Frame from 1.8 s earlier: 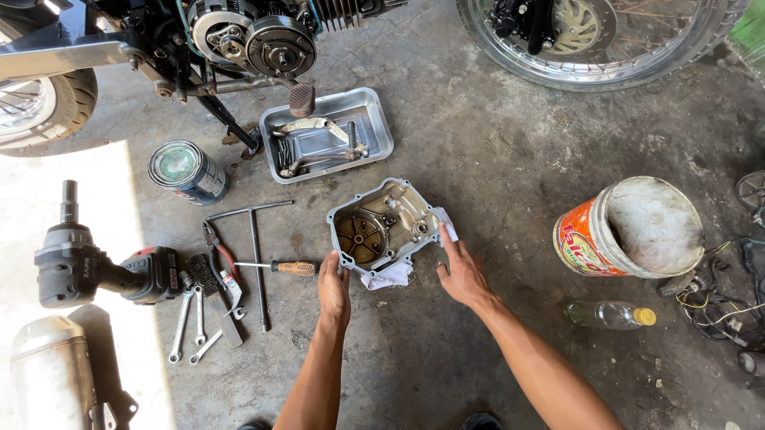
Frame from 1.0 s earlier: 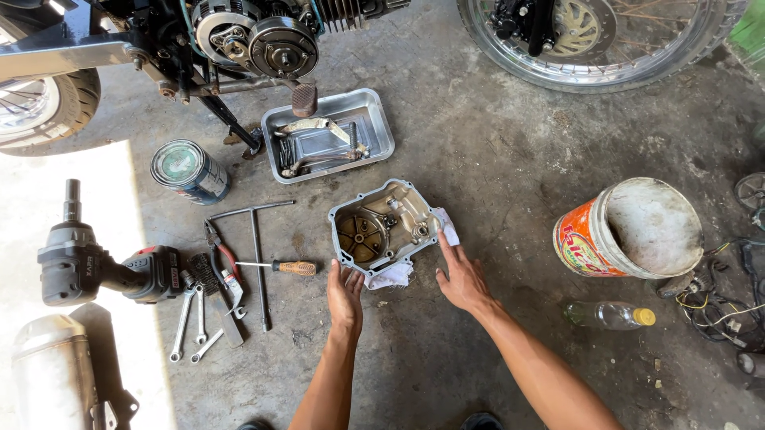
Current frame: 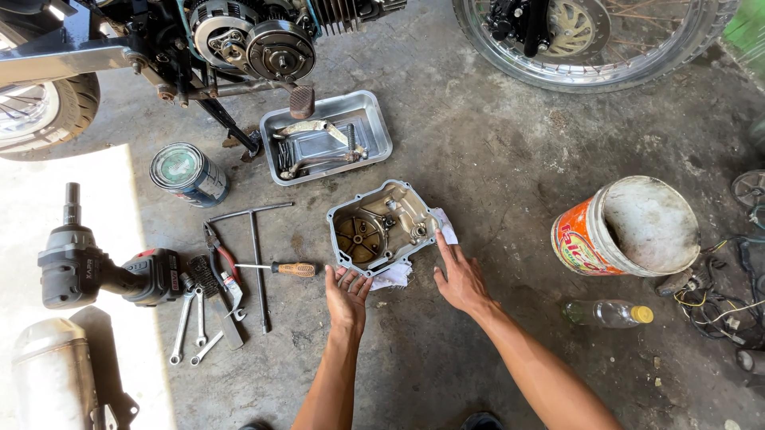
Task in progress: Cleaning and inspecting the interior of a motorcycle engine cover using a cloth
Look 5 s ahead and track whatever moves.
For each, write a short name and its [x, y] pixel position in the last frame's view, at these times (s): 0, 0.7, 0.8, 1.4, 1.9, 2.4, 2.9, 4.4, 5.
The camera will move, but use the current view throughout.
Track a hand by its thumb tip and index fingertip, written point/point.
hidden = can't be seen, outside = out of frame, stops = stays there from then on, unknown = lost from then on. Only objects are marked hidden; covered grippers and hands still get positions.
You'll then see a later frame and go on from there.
left hand: [326, 266]/[344, 269] [321, 262]/[337, 265] [320, 262]/[337, 265] [315, 259]/[332, 262] [315, 260]/[331, 261] [316, 260]/[332, 261] [316, 260]/[329, 260] [313, 256]/[320, 248] [312, 256]/[321, 248]
right hand: [437, 272]/[435, 230] [443, 275]/[443, 234] [443, 277]/[440, 237] [443, 276]/[438, 236] [442, 280]/[438, 240] [445, 281]/[437, 244] [445, 274]/[440, 233] [443, 276]/[438, 236] [442, 285]/[434, 245]

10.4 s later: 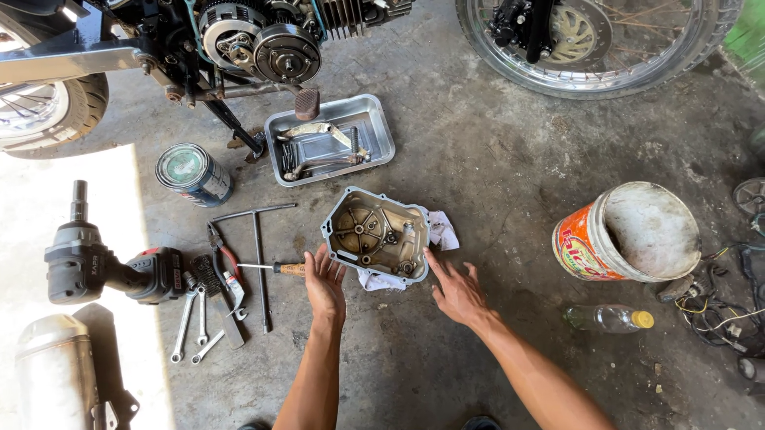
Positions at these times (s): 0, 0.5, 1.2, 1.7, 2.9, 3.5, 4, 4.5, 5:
left hand: [305, 255]/[324, 247] [305, 255]/[323, 246] [340, 266]/[355, 267] [345, 267]/[352, 268] [339, 263]/[348, 263] stops
right hand: [437, 288]/[426, 250] [438, 287]/[426, 252] [439, 282]/[427, 244] [439, 278]/[426, 239] [438, 276]/[426, 240] [440, 272]/[429, 236] [440, 273]/[429, 237] [433, 284]/[423, 249] [434, 288]/[417, 262]

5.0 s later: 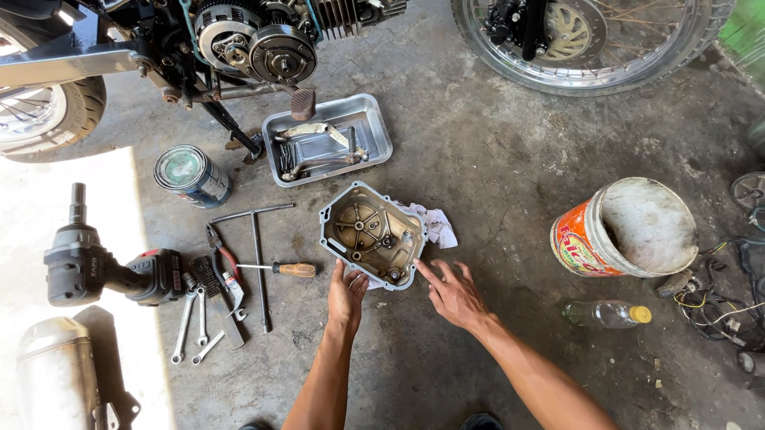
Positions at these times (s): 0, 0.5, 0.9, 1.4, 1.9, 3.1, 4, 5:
left hand: [337, 261]/[345, 261] [335, 260]/[344, 261] [337, 257]/[348, 259] [336, 257]/[349, 259] [334, 257]/[347, 259] [305, 257]/[331, 250] stops
right hand: [433, 287]/[416, 261] [437, 274]/[429, 235] [422, 282]/[429, 229] [416, 284]/[424, 232] [423, 279]/[429, 233] [431, 273]/[420, 237] [436, 272]/[414, 245] [434, 273]/[414, 240]

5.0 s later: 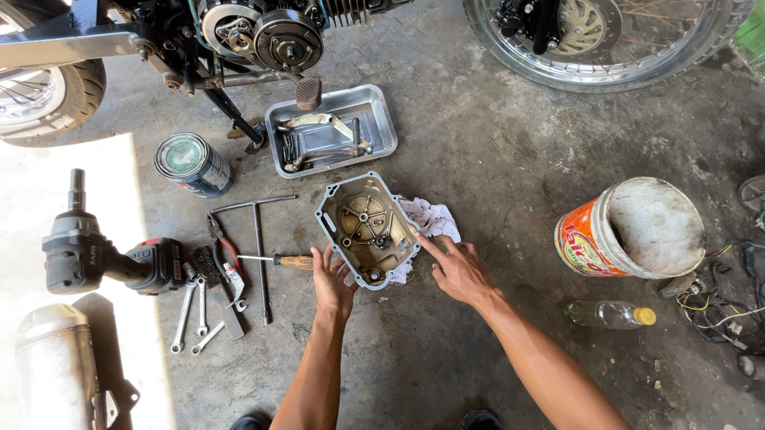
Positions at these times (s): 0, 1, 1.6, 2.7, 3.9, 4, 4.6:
right hand: [437, 269]/[417, 235] [433, 265]/[417, 227] [431, 261]/[419, 222] [432, 271]/[406, 233] [425, 268]/[401, 228] stops

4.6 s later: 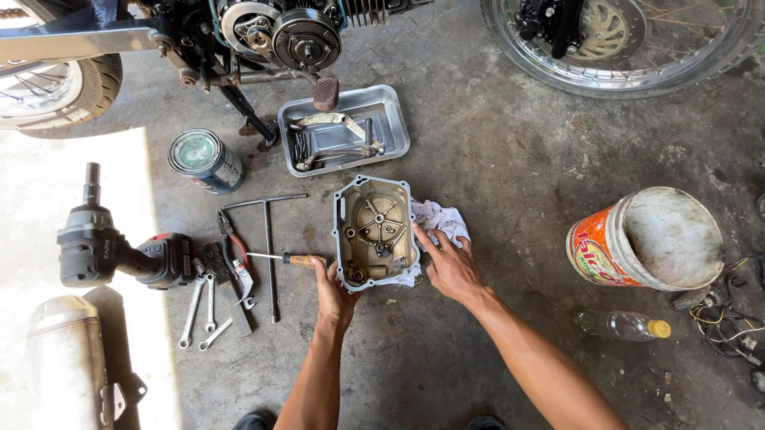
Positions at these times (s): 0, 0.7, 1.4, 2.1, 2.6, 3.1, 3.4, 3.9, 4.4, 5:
metal motorcycle engine cover: [375, 233] [372, 231] [371, 229] [370, 227] [370, 226] [372, 223] stops
left hand: [311, 257]/[346, 253] [307, 253]/[337, 244] [306, 251]/[337, 240] [292, 254]/[331, 240] [288, 245]/[327, 229] [286, 234]/[330, 220] [285, 229]/[327, 217] [284, 224]/[326, 212] stops

